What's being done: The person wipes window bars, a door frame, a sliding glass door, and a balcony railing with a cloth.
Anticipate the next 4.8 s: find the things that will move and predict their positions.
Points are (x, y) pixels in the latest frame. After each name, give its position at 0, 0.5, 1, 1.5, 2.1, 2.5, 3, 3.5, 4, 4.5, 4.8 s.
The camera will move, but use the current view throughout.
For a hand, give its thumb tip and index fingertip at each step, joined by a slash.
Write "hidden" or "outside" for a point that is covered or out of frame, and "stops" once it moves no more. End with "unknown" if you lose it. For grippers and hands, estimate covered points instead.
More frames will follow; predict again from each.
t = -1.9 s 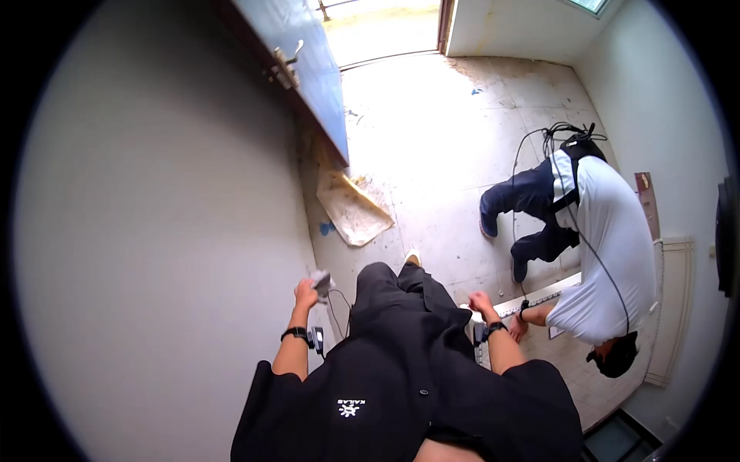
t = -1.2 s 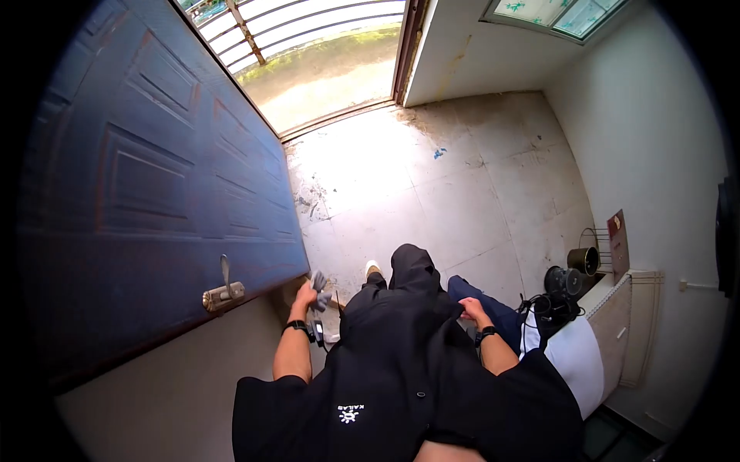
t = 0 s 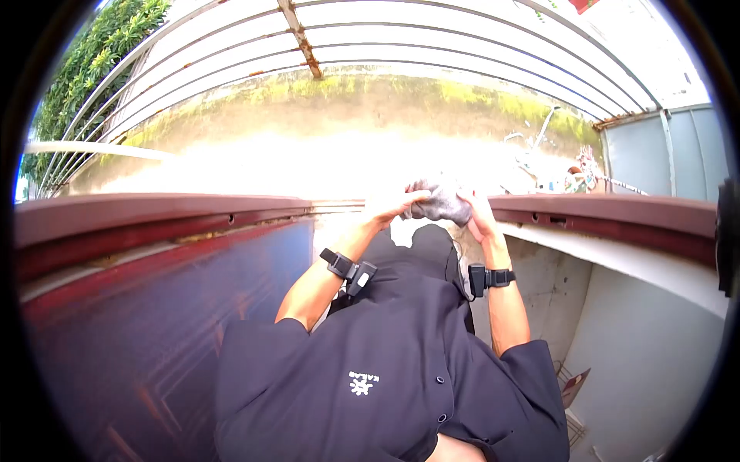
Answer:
grey cleaning cloth: (438, 202) (411, 84) (408, 19) outside outside outside outside (486, 77) (472, 135) (550, 132) (557, 127)
left hand: (431, 192)/(433, 185) (404, 69)/(407, 74) (399, 11)/(393, 15) outside outside outside outside outside (445, 18)/(441, 23) (530, 43)/(525, 46) (571, 80)/(567, 81)
right hand: (461, 188)/(455, 177) (419, 77)/(414, 79) (414, 10)/(414, 12) outside outside outside outside (483, 77)/(487, 80) (473, 136)/(473, 146) (549, 133)/(547, 139) (566, 138)/(560, 144)

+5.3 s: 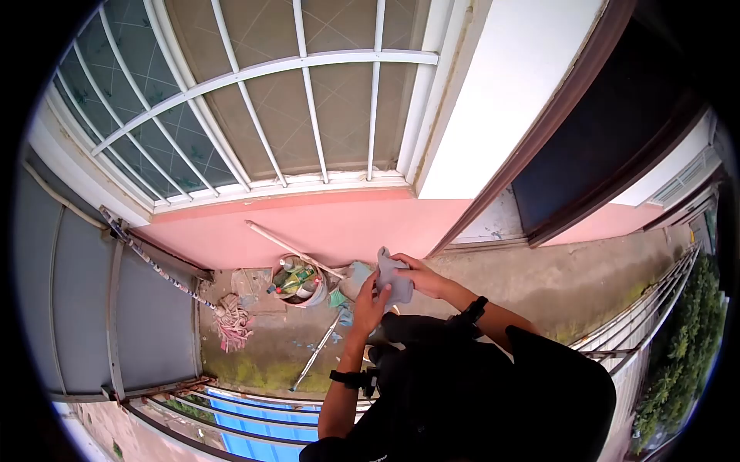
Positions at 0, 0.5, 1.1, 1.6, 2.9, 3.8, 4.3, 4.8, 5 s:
grey cleaning cloth: (393, 280) (382, 212) (424, 72) (401, 60) (380, 62) (313, 68) (308, 75) (334, 78) (299, 76)
left hand: (393, 288)/(383, 273) (392, 227)/(380, 210) (393, 93)/(395, 65) (296, 79)/(291, 51) (300, 81)/(292, 53) (293, 83)/(287, 52) (271, 97)/(274, 72) (278, 114)/(278, 86) (281, 110)/(281, 83)
right hand: (398, 270)/(391, 263) (392, 221)/(383, 210) (421, 80)/(430, 62) (398, 67)/(404, 55) (379, 67)/(386, 53) (314, 75)/(315, 59) (308, 79)/(308, 66) (333, 75)/(337, 64) (303, 79)/(307, 67)

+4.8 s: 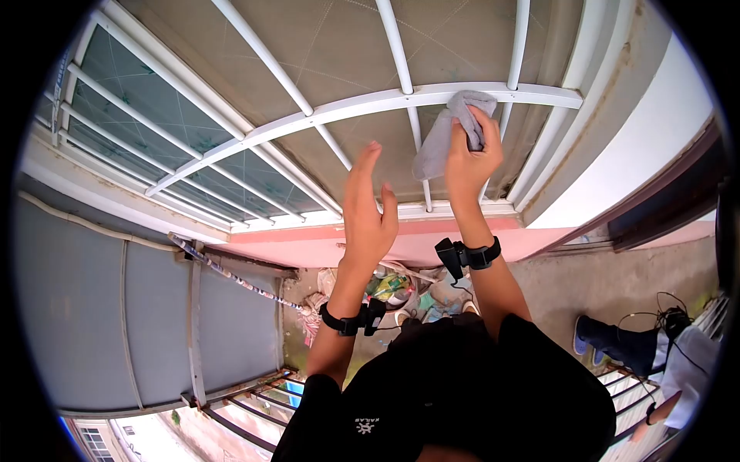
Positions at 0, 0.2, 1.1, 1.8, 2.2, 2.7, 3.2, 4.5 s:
grey cleaning cloth: (457, 127) (407, 124) (343, 141) (317, 134) (260, 145) (284, 131) (307, 108) (278, 64)
left hand: (387, 185)/(381, 147) (390, 179)/(384, 140) (319, 126)/(304, 114) (364, 134)/(322, 113) (300, 140)/(259, 132) (289, 149)/(264, 117) (309, 128)/(306, 98) (277, 47)/(265, 58)
right hand: (455, 122)/(460, 106) (413, 128)/(416, 110) (375, 133)/(368, 103) (370, 128)/(362, 105) (450, 81)/(444, 77) (455, 88)/(447, 82) (457, 88)/(450, 79) (458, 92)/(458, 82)

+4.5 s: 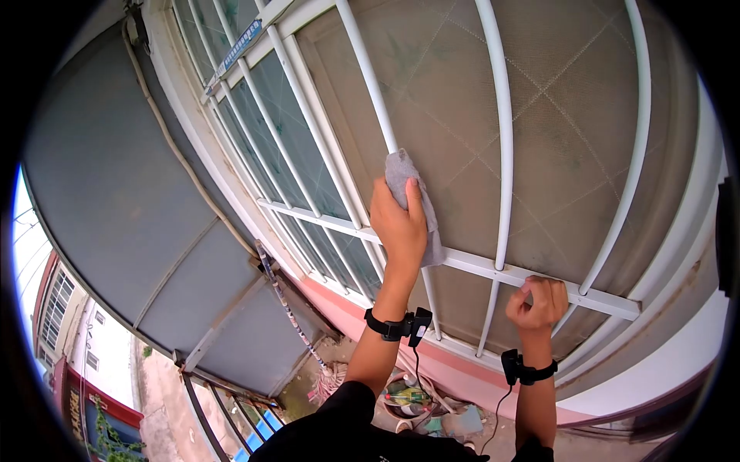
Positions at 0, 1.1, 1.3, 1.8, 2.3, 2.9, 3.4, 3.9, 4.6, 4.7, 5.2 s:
grey cleaning cloth: (412, 196) (368, 60) (388, 124) (400, 171) (401, 173) (510, 240) (503, 174) (495, 15) (476, 276) (448, 310) (421, 355)
left hand: (416, 183)/(404, 184) (367, 19)/(342, 34) (394, 96)/(374, 110) (410, 145)/(388, 153) (409, 140)/(392, 153) (520, 229)/(496, 215) (528, 179)/(504, 182) outside (488, 276)/(470, 264) (453, 297)/(449, 283) (388, 330)/(433, 313)
right hand: (535, 284)/(536, 279) (535, 287)/(535, 280) (536, 289)/(535, 282) (536, 287)/(533, 280) (536, 287)/(536, 280) (530, 284)/(538, 273) (520, 249)/(528, 215) (515, 67)/(517, 42) (480, 319)/(491, 304) (460, 342)/(480, 317) (424, 393)/(420, 375)

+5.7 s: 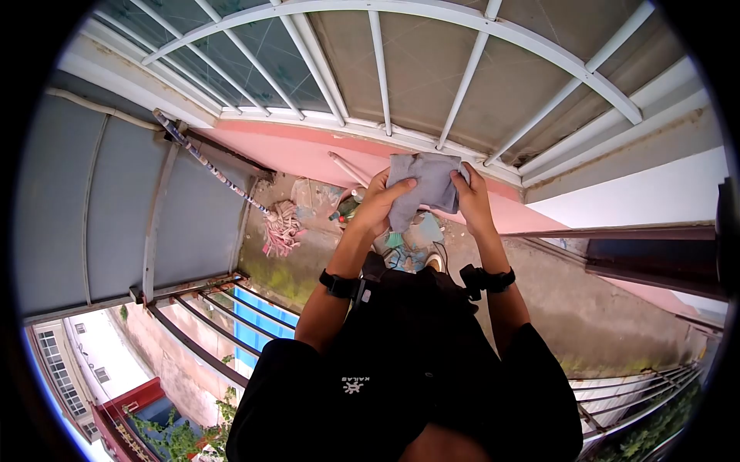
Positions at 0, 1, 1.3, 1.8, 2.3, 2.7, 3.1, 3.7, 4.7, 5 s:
grey cleaning cloth: (423, 186) (373, 253) (287, 256) (238, 252) (220, 187) (219, 150) (224, 141) (208, 146) (125, 87) (90, 74)
left hand: (419, 183)/(424, 172) (369, 254)/(371, 239) (283, 260)/(281, 251) (229, 257)/(233, 255) (210, 198)/(214, 195) (213, 159)/(215, 155) (219, 143)/(220, 139) (202, 144)/(203, 137) (132, 100)/(117, 88) (107, 79)/(83, 78)
right hand: (455, 172)/(452, 165) (372, 238)/(370, 225) (292, 246)/(295, 233) (242, 238)/(248, 229) (225, 180)/(228, 172) (221, 144)/(225, 140) (225, 139)/(231, 134) (213, 143)/(216, 135) (130, 80)/(126, 72) (89, 74)/(91, 57)

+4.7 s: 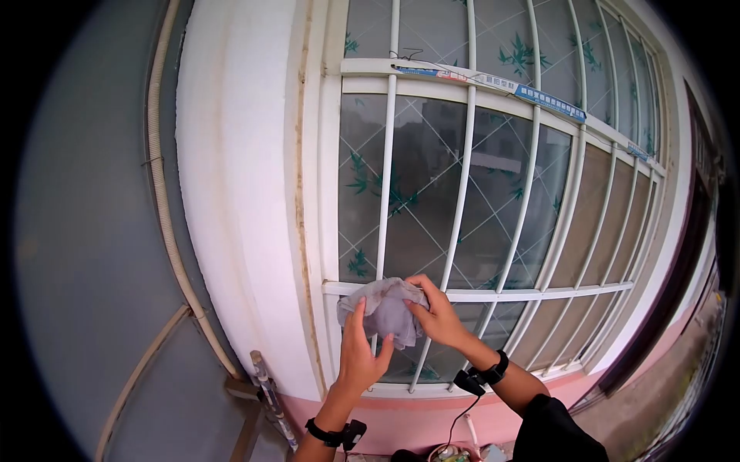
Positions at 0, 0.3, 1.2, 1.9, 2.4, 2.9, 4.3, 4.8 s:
grey cleaning cloth: (385, 308) (374, 233) (400, 197) (412, 122) (407, 126) (418, 129) (463, 132) (433, 128)
left hand: (391, 335)/(364, 300) (400, 275)/(378, 226) (410, 210)/(376, 169) (390, 209)/(377, 211) (392, 210)/(381, 217) stops
right hand: (411, 305)/(408, 288) (391, 234)/(391, 208) (405, 181)/(411, 157) (418, 96)/(415, 81) (416, 100)/(403, 85) (428, 106)/(417, 88) (467, 109)/(457, 94) (440, 105)/(437, 88)

